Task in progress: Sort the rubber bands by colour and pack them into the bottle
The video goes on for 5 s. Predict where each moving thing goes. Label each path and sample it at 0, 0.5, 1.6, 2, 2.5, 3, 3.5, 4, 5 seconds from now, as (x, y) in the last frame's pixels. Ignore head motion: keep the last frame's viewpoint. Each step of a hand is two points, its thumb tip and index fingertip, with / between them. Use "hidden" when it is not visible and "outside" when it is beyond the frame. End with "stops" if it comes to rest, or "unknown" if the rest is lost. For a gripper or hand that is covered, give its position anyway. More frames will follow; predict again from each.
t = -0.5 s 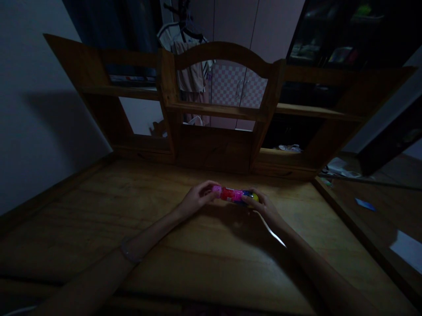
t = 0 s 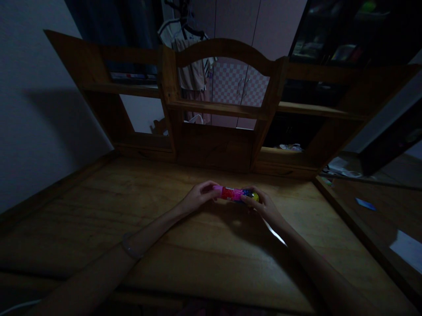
left hand: (220, 192)/(221, 188) (222, 196)/(222, 186) (222, 192)/(223, 183) (223, 197)/(221, 182) (220, 195)/(220, 182) (220, 190)/(211, 166) (220, 190)/(211, 166) (221, 192)/(208, 165) (229, 218)/(235, 198)
right hand: (244, 196)/(243, 194) (244, 196)/(242, 194) (245, 191)/(238, 196) (238, 203)/(241, 185) (239, 203)/(241, 189) (236, 208)/(242, 206) (234, 209)/(241, 205) (232, 208)/(240, 201) (228, 220)/(231, 212)

